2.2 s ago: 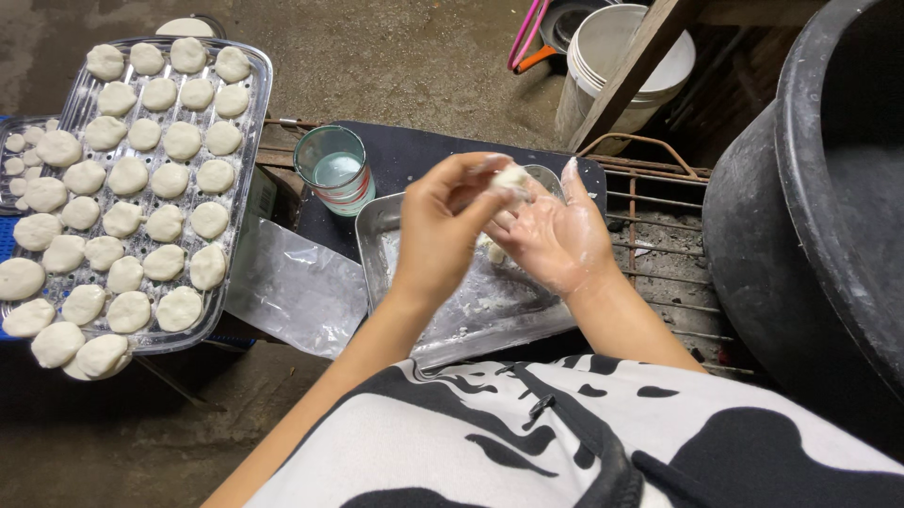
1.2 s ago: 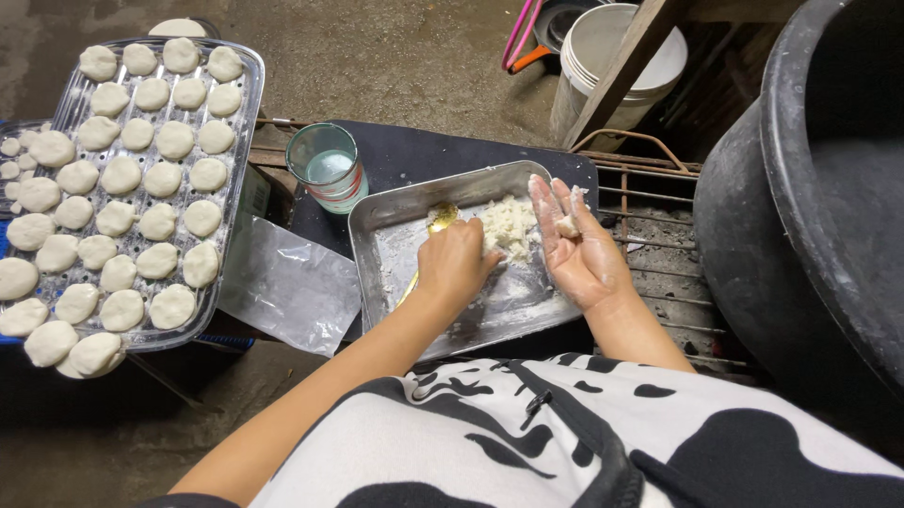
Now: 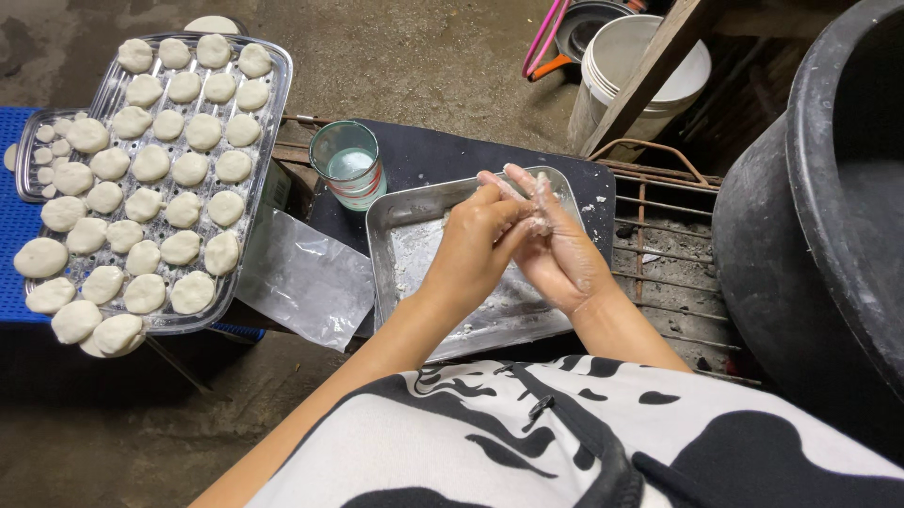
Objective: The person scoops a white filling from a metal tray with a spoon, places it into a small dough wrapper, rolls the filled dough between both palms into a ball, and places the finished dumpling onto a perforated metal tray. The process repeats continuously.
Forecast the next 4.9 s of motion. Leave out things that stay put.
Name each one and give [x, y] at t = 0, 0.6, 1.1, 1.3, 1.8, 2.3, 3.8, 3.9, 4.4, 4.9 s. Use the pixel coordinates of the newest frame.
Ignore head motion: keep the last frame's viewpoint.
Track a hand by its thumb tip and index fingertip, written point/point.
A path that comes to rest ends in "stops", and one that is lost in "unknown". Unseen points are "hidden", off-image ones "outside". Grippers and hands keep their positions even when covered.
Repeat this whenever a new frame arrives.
small piece of white dough: [538, 223] [524, 214] [540, 210] [538, 219] [487, 223] [452, 220] [479, 172] [486, 176] [469, 205] [460, 204]
left hand: [533, 227]/[535, 214] [523, 216]/[519, 201] [462, 207]/[466, 175] [453, 209]/[459, 188] [384, 141]/[357, 170] [376, 129]/[348, 186] [505, 294]/[507, 236] [492, 287]/[492, 237] [428, 223]/[448, 217] [462, 205]/[458, 188]
right hand: [549, 179]/[508, 168] [550, 170]/[477, 174] [574, 168]/[528, 156] [551, 180]/[527, 168] [519, 183]/[475, 189] [492, 176]/[434, 188] [538, 123]/[465, 125] [515, 129]/[475, 128] [448, 205]/[443, 158] [509, 153]/[454, 162]

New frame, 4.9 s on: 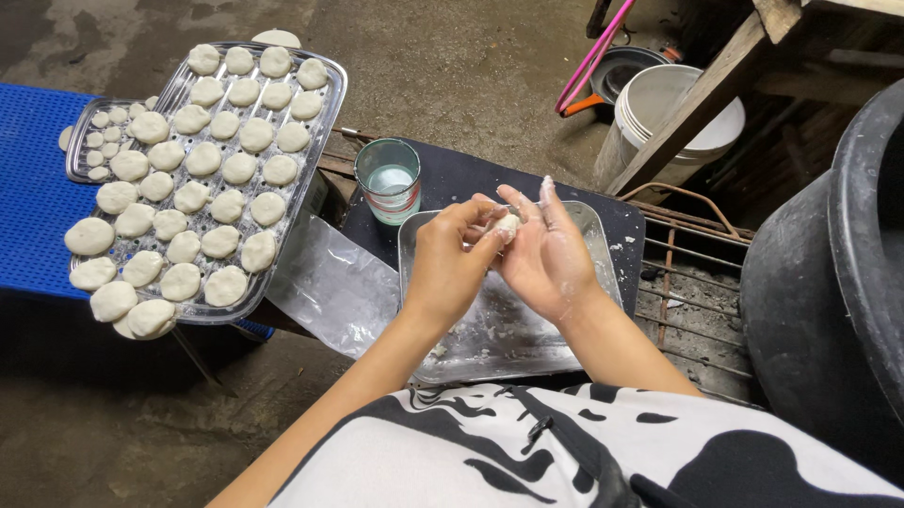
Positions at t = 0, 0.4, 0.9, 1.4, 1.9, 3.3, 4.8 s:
small piece of white dough: [506, 227] [549, 247] hidden hidden hidden hidden hidden
left hand: [509, 228]/[504, 212] [547, 262]/[542, 242] [586, 231]/[578, 170] [597, 253]/[591, 184] [607, 246]/[599, 174] [752, 333]/[730, 249] [737, 264]/[723, 178]
right hand: [555, 183]/[497, 185] [574, 181]/[507, 180] [561, 191]/[496, 174] [592, 194]/[517, 171] [608, 204]/[546, 173] [670, 251]/[594, 226] [619, 234]/[543, 217]

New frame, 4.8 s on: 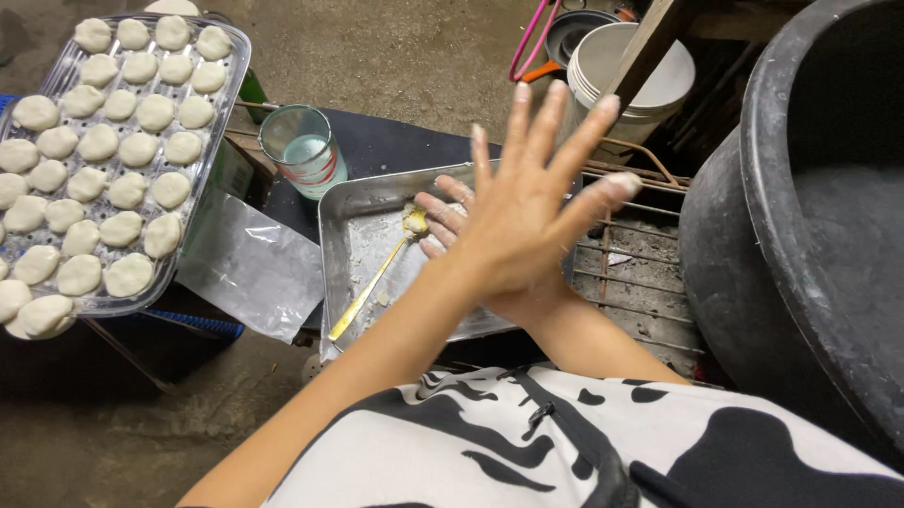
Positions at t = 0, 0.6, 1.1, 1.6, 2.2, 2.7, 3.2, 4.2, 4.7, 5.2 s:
left hand: [615, 196]/[602, 109] [624, 204]/[613, 121] [623, 230]/[605, 139] [578, 222]/[557, 146] [546, 218]/[521, 152] [537, 170]/[511, 98] [598, 184]/[568, 100] [536, 190]/[505, 121] [562, 165]/[528, 84] [625, 222]/[584, 118]
right hand: [517, 182]/[448, 174] [525, 181]/[482, 155] [514, 163]/[454, 159] [563, 155]/[488, 141] [553, 162]/[481, 158] [528, 167]/[458, 157] [522, 185]/[467, 162] [544, 166]/[469, 151] [542, 170]/[473, 150] [525, 158]/[462, 147]

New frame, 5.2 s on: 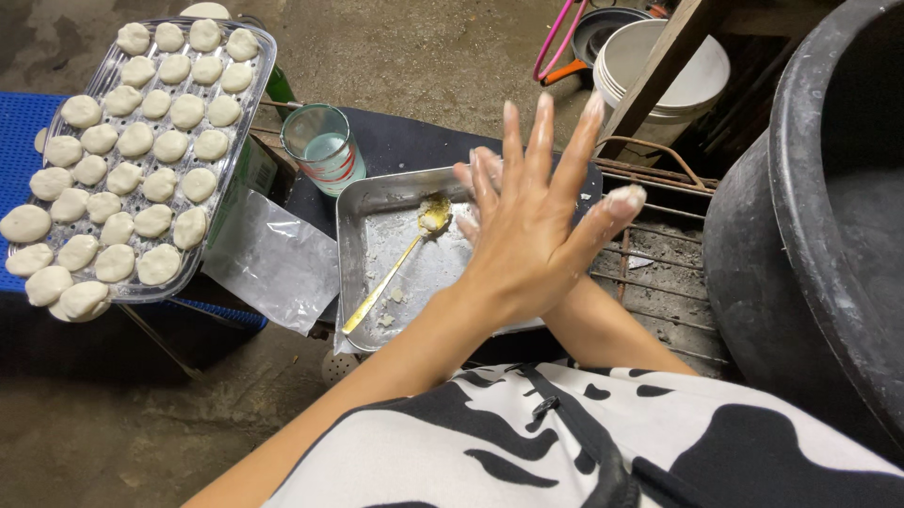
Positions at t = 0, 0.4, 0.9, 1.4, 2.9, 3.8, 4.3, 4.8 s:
left hand: [624, 213]/[587, 110] [539, 166]/[501, 96] [609, 168]/[573, 71] [485, 181]/[462, 131] [602, 205]/[580, 127] [598, 176]/[579, 88] [623, 222]/[610, 130] [614, 224]/[594, 130]
right hand: [531, 152]/[469, 141] [548, 151]/[469, 143] [531, 167]/[482, 133] [484, 210]/[466, 198] [532, 166]/[459, 155] [539, 168]/[474, 155] [525, 160]/[461, 160] [544, 155]/[481, 138]

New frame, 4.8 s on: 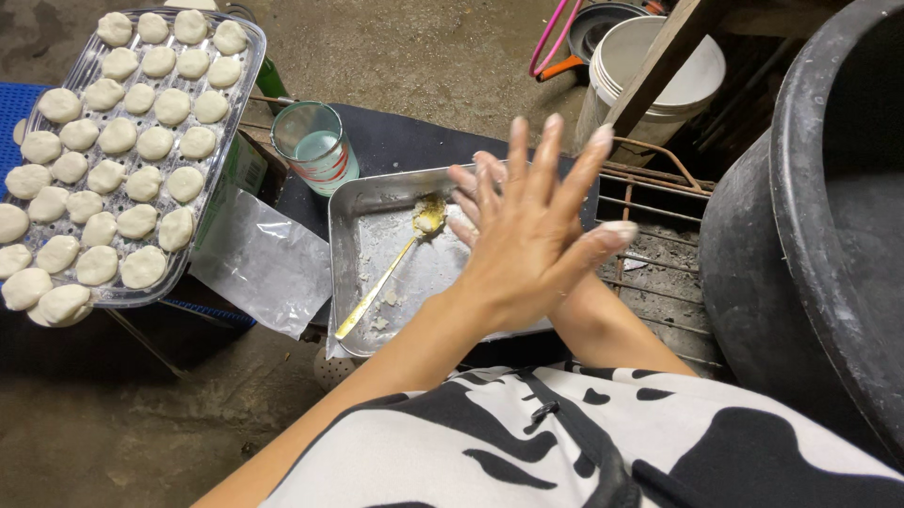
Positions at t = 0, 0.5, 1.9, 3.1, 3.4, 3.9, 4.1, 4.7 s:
small piece of white dough: hidden hidden hidden [495, 192] [470, 192] [480, 193] [479, 197] [468, 209]
left hand: [617, 234]/[598, 138] [533, 197]/[508, 121] [503, 202]/[491, 154] [449, 193]/[479, 212] [462, 191]/[475, 188] [476, 201]/[456, 153] [476, 209]/[456, 164] [457, 194]/[469, 191]
right hand: [545, 160]/[481, 141] [555, 156]/[476, 160] [524, 170]/[465, 178] [485, 210]/[496, 147] [462, 238]/[493, 138] [501, 187]/[472, 194] [499, 195]/[476, 196] [496, 178]/[464, 204]

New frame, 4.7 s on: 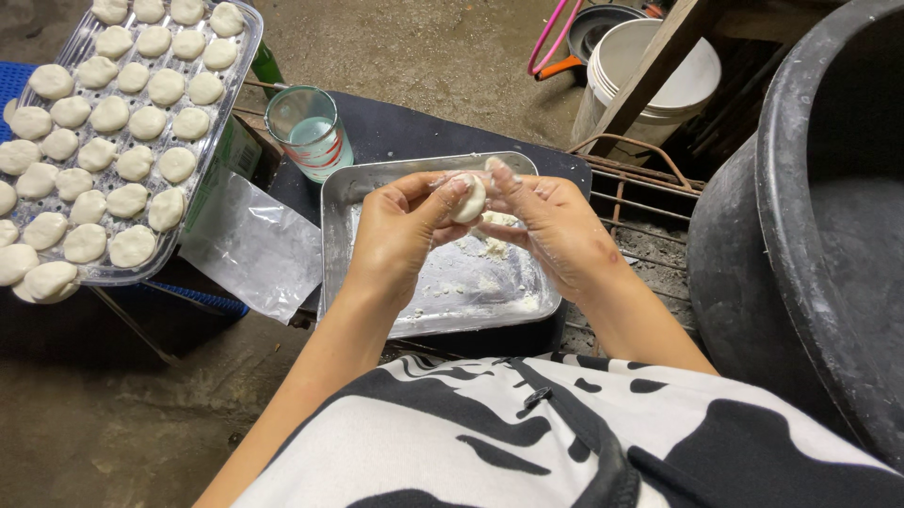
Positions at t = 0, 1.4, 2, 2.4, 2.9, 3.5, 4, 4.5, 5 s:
small piece of white dough: [469, 198] [483, 181] [478, 180] [478, 184] [473, 201] [476, 215] [428, 236] [291, 238] [168, 260]
left hand: [459, 183]/[470, 181] [469, 195]/[460, 156] [466, 191]/[451, 152] [464, 188]/[453, 154] [474, 207]/[458, 156] [469, 206]/[455, 164] [422, 219]/[409, 186] [269, 237]/[264, 217] [148, 259]/[138, 246]
right hand: [498, 167]/[465, 193] [500, 181]/[494, 170] [499, 186]/[489, 161] [495, 198]/[485, 165] [497, 197]/[489, 187] [495, 198]/[490, 193] [448, 225]/[444, 209] [308, 241]/[301, 212] [175, 240]/[163, 220]

